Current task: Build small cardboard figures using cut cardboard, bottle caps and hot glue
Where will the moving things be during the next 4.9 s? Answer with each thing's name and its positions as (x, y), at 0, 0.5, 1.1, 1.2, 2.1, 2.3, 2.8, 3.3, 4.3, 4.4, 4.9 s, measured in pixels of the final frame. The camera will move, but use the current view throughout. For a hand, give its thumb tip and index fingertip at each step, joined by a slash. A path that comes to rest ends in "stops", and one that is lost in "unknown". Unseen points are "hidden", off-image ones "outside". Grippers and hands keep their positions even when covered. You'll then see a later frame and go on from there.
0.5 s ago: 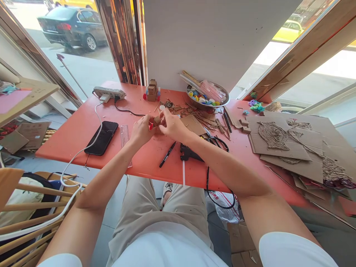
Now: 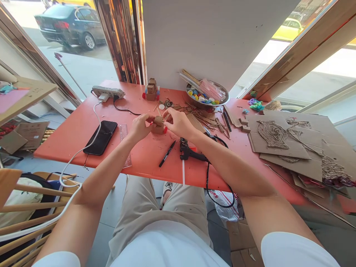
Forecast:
left hand: (152, 126)/(154, 120) (149, 118)/(150, 117) (137, 108)/(134, 108) (137, 109)/(134, 109) (154, 120)/(153, 120) (156, 121)/(151, 121) (134, 98)/(131, 112) (140, 113)/(135, 108) (156, 123)/(152, 113) (156, 124)/(153, 113) (156, 124)/(155, 116)
right hand: (164, 124)/(161, 119) (169, 118)/(162, 119) (171, 120)/(179, 122) (170, 116)/(178, 121) (145, 113)/(160, 127) (142, 114)/(161, 127) (150, 118)/(160, 126) (156, 123)/(151, 117) (155, 123)/(156, 117) (156, 124)/(156, 118) (159, 124)/(159, 116)

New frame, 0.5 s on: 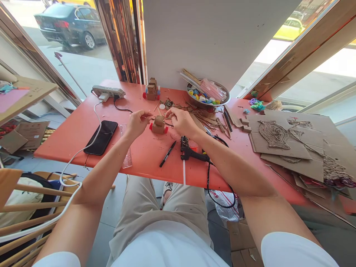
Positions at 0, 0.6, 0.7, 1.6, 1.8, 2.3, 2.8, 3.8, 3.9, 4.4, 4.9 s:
left hand: (150, 118)/(151, 117) (138, 108)/(134, 108) (138, 109)/(135, 109) (155, 120)/(153, 120) (157, 121)/(152, 121) (134, 97)/(131, 112) (140, 113)/(136, 107) (157, 123)/(153, 113) (156, 124)/(154, 113) (156, 124)/(155, 116) (157, 125)/(156, 119)
right hand: (170, 118)/(163, 119) (171, 120)/(179, 122) (171, 116)/(179, 121) (146, 113)/(161, 127) (143, 114)/(162, 127) (151, 118)/(161, 126) (156, 123)/(152, 116) (156, 123)/(156, 117) (156, 124)/(157, 118) (160, 124)/(159, 116) (184, 133)/(183, 127)

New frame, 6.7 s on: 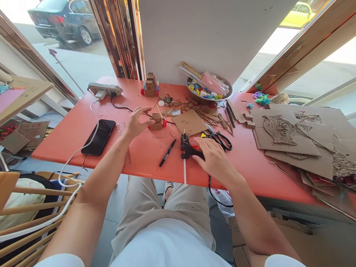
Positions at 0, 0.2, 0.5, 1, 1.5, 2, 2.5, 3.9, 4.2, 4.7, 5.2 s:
black hot glue gun: (188, 150) (188, 150) (188, 150) (188, 150) (188, 150) (188, 150) (194, 122) (174, 117) (173, 118) (173, 124) (169, 131)
right hand: (194, 153)/(187, 141) (193, 155)/(187, 143) (193, 156)/(184, 144) (192, 157)/(184, 145) (192, 158)/(183, 144) (195, 154)/(186, 148) (179, 130)/(186, 133) (168, 124)/(172, 131) (166, 125)/(172, 134) (168, 129)/(169, 129) (173, 134)/(170, 130)

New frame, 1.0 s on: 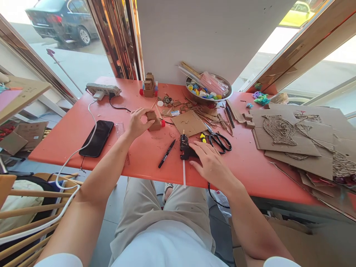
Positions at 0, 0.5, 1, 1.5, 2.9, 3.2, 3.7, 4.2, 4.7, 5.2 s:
black hot glue gun: (187, 150) (187, 150) (188, 151) (193, 123) (174, 118) (172, 119) (172, 124) (168, 132) (167, 135) (174, 141)
right hand: (191, 158)/(183, 145) (191, 158)/(182, 145) (194, 155)/(185, 149) (178, 131)/(185, 134) (167, 124)/(171, 132) (165, 126)/(171, 135) (167, 130)/(168, 130) (172, 135)/(170, 131) (172, 138)/(169, 130) (178, 144)/(174, 138)

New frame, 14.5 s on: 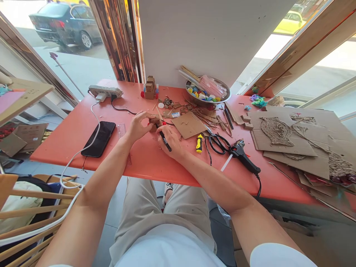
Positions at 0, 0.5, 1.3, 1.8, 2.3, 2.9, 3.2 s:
black marker pen: (165, 140) (164, 140) (165, 140) (164, 140) (163, 140) (190, 128) (174, 132)
left hand: (151, 123)/(153, 120) (151, 123)/(154, 120) (151, 123)/(153, 120) (151, 124)/(153, 120) (151, 124)/(153, 120) (152, 128)/(152, 112) (152, 131)/(149, 123)
right hand: (155, 135)/(153, 137) (155, 135)/(152, 136) (157, 135)/(154, 136) (156, 134)/(154, 136) (156, 135)/(153, 136) (182, 119)/(179, 118) (166, 126)/(164, 129)

